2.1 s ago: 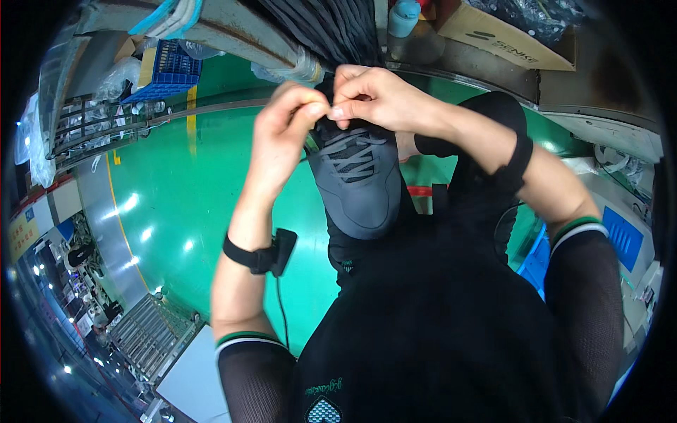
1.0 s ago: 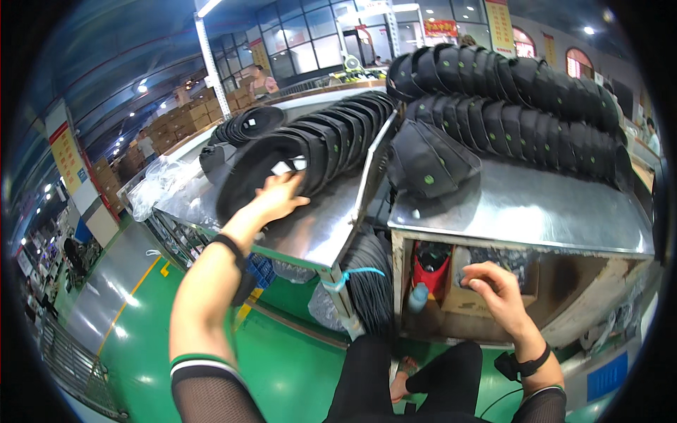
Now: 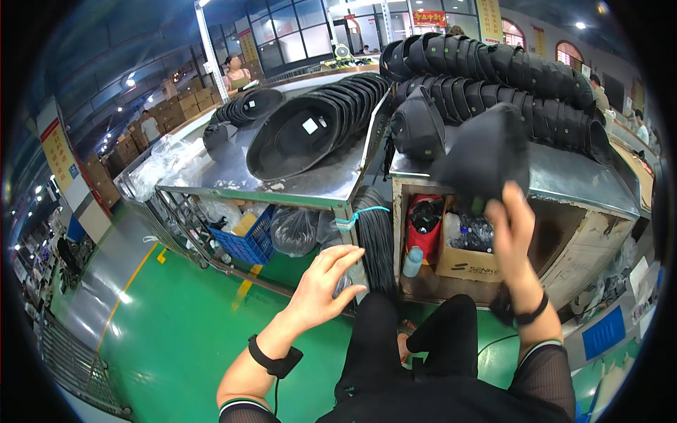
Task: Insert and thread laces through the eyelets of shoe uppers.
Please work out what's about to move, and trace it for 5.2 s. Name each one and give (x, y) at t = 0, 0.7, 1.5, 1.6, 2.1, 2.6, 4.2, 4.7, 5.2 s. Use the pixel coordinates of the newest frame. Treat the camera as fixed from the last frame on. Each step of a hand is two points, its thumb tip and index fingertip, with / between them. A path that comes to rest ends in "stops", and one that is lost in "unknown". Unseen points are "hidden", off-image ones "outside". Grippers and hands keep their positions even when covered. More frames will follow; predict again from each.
grey and black shoe upper: (487, 157) (376, 326) (395, 305) (395, 305) (395, 305) (395, 305) (376, 313) (374, 318) (374, 319)
grey shoelace: hidden hidden (396, 333) (439, 309) (479, 313) (420, 354) (375, 370) (368, 378) (367, 380)
left hand: (361, 290)/(362, 250) (363, 299)/(350, 299) (446, 278)/(475, 276) (462, 274)/(482, 268) (428, 304)/(424, 296) (327, 328)/(327, 319) (361, 329)/(360, 320) (368, 318)/(366, 317) (362, 317)/(363, 315)
right hand: (491, 202)/(493, 193) (385, 283)/(390, 273) (430, 334)/(430, 336) (463, 304)/(461, 306) (528, 267)/(527, 265) (475, 279)/(473, 281) (391, 328)/(396, 320) (395, 317)/(394, 317) (393, 319)/(390, 321)

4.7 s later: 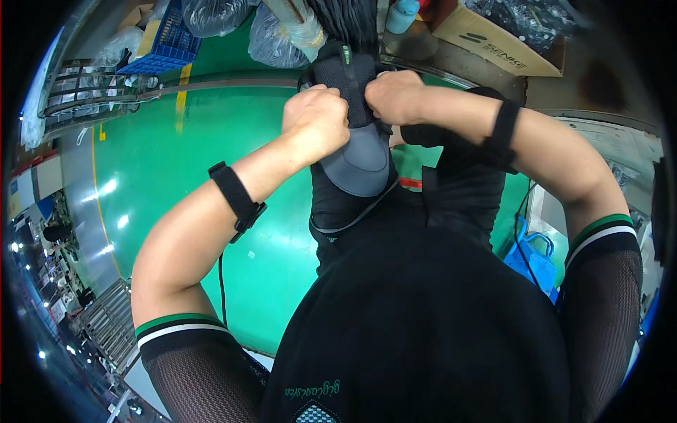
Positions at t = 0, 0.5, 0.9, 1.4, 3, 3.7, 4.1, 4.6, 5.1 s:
grey shoelace: (354, 222) (353, 218) (352, 219) (360, 206) hidden (357, 133) (335, 141) (334, 141) (351, 135)
left hand: (340, 122)/(337, 120) (330, 119)/(331, 113) (338, 120)/(331, 116) (338, 112)/(330, 112) (366, 204)/(361, 178) (158, 173)/(157, 159) (109, 242)/(109, 234) (110, 201)/(111, 198) (316, 138)/(317, 140)
right hand: (385, 113)/(383, 109) (380, 112)/(376, 113) (376, 111)/(372, 110) (372, 112)/(374, 105) unknown

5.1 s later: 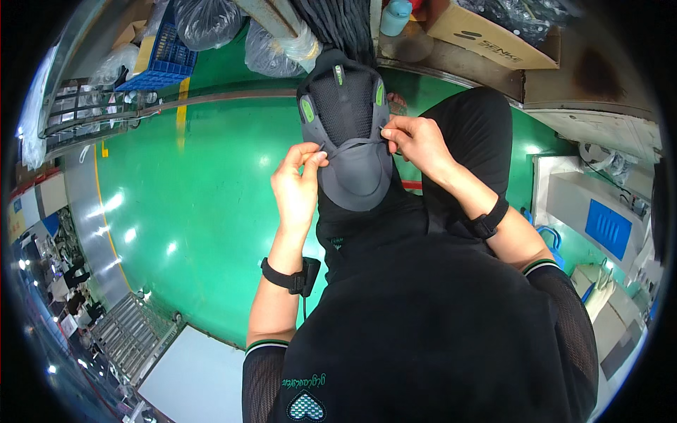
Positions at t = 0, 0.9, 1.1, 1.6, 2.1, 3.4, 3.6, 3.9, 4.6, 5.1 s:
grey and black shoe upper: (347, 135) (350, 136) (348, 134) (347, 108) (347, 108) (348, 134) (350, 133) (347, 131) (354, 134) (360, 132)
grey shoelace: (351, 145) (350, 144) (350, 140) (356, 138) (363, 135) (352, 139) (355, 138) (350, 138) (357, 147) (365, 139)
left hand: (317, 151)/(318, 153) (328, 144)/(324, 133) (323, 146)/(320, 134) (336, 121)/(335, 122) (315, 128)/(318, 113) (317, 134)/(314, 136) (323, 128)/(319, 128) (312, 135)/(314, 122) (339, 116)/(327, 107) (336, 116)/(333, 108)
right hand: (385, 131)/(388, 138) (390, 128)/(383, 116) (384, 132)/(385, 122) (344, 170)/(351, 167) (406, 91)/(392, 77) (395, 123)/(389, 115) (395, 119)/(390, 109) (383, 117)/(383, 107) (355, 241)/(360, 227) (392, 148)/(385, 144)

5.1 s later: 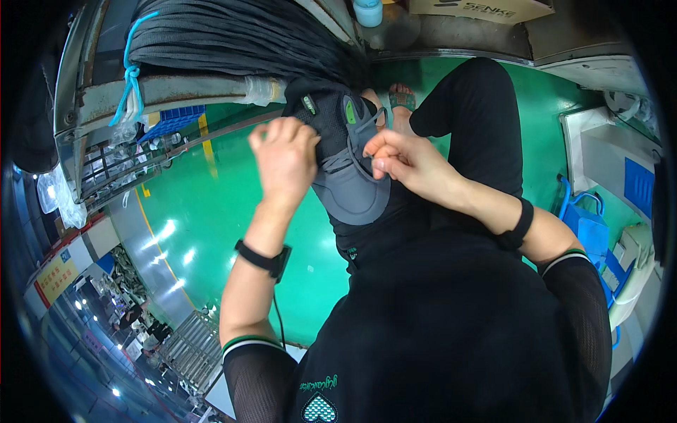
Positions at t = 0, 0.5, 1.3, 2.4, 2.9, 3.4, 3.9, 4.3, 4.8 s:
grey shoelace: (349, 159) (350, 154) (339, 156) (342, 152) (328, 144) (337, 149) stops
left hand: (320, 140)/(314, 135) (326, 137)/(321, 130) (309, 142)/(302, 131) (323, 143)/(316, 139) (281, 157)/(274, 151) (217, 202)/(222, 201) (270, 166)/(277, 158) (224, 203)/(219, 193) (320, 182)/(320, 174)
right hand: (372, 164)/(366, 161) (367, 127)/(364, 127) (347, 127)/(340, 121) (339, 124)/(327, 113) (359, 75)/(351, 70) (470, 69)/(463, 68) (367, 146)/(371, 146) (384, 91)/(379, 84) (443, 79)/(431, 83)

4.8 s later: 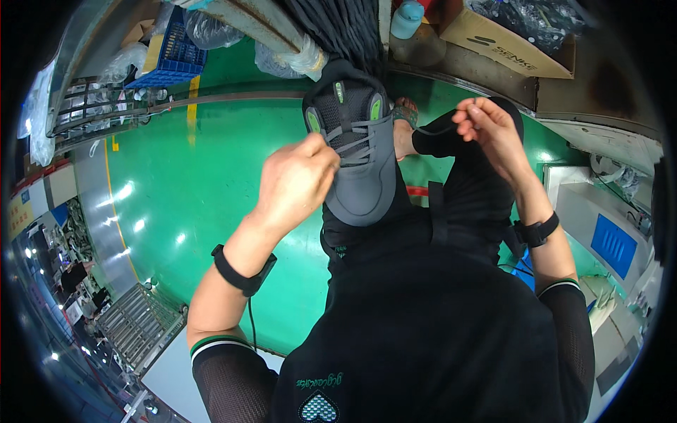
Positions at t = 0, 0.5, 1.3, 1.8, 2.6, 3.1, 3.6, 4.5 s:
grey shoelace: (352, 143) (358, 141) (353, 144) (353, 145) (356, 147) (335, 139) (355, 137) (354, 139)
left hand: (330, 170)/(333, 162) (277, 164)/(276, 146) (270, 145)/(267, 140) (316, 130)/(310, 131) (327, 139)/(325, 135) (335, 108)/(337, 105) (269, 121)/(273, 113) (311, 123)/(308, 125)
right hand: (472, 106)/(459, 106) (447, 119)/(443, 105) (392, 117)/(387, 115) (459, 94)/(455, 90) (388, 119)/(385, 104) (342, 133)/(353, 137) (459, 78)/(448, 67) (391, 112)/(391, 117)

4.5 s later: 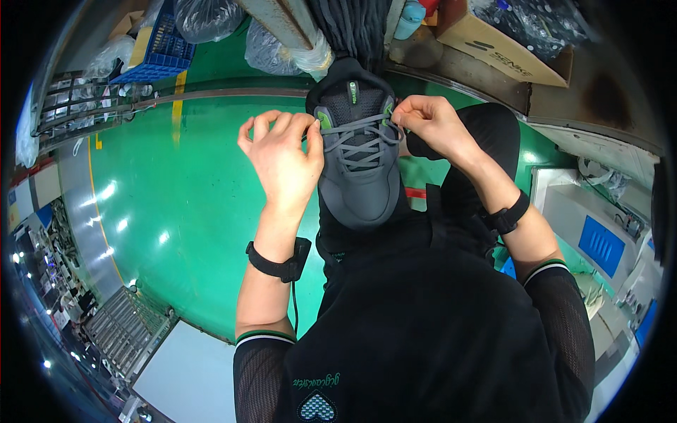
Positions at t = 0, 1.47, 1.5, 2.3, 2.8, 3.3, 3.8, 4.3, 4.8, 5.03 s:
grey and black shoe upper: (357, 146) (360, 157) (359, 155) (267, 316) hidden hidden hidden hidden hidden hidden
grey and black shoe upper: hidden hidden hidden hidden hidden (509, 319) (364, 150) (375, 141) (480, 237) (480, 237)
grey shoelace: (359, 143) (362, 155) (362, 154) (383, 327) hidden hidden hidden hidden hidden hidden
grey shoelace: hidden hidden hidden hidden hidden hidden hidden (395, 16) (490, 220) (522, 184)
left hand: (315, 125)/(312, 127) (337, 104)/(335, 105) (336, 101)/(334, 102) (285, 363)/(238, 226) unknown
right hand: (396, 117)/(395, 121) (343, 94)/(344, 97) (337, 90)/(335, 93) (438, 173)/(415, 93) unknown

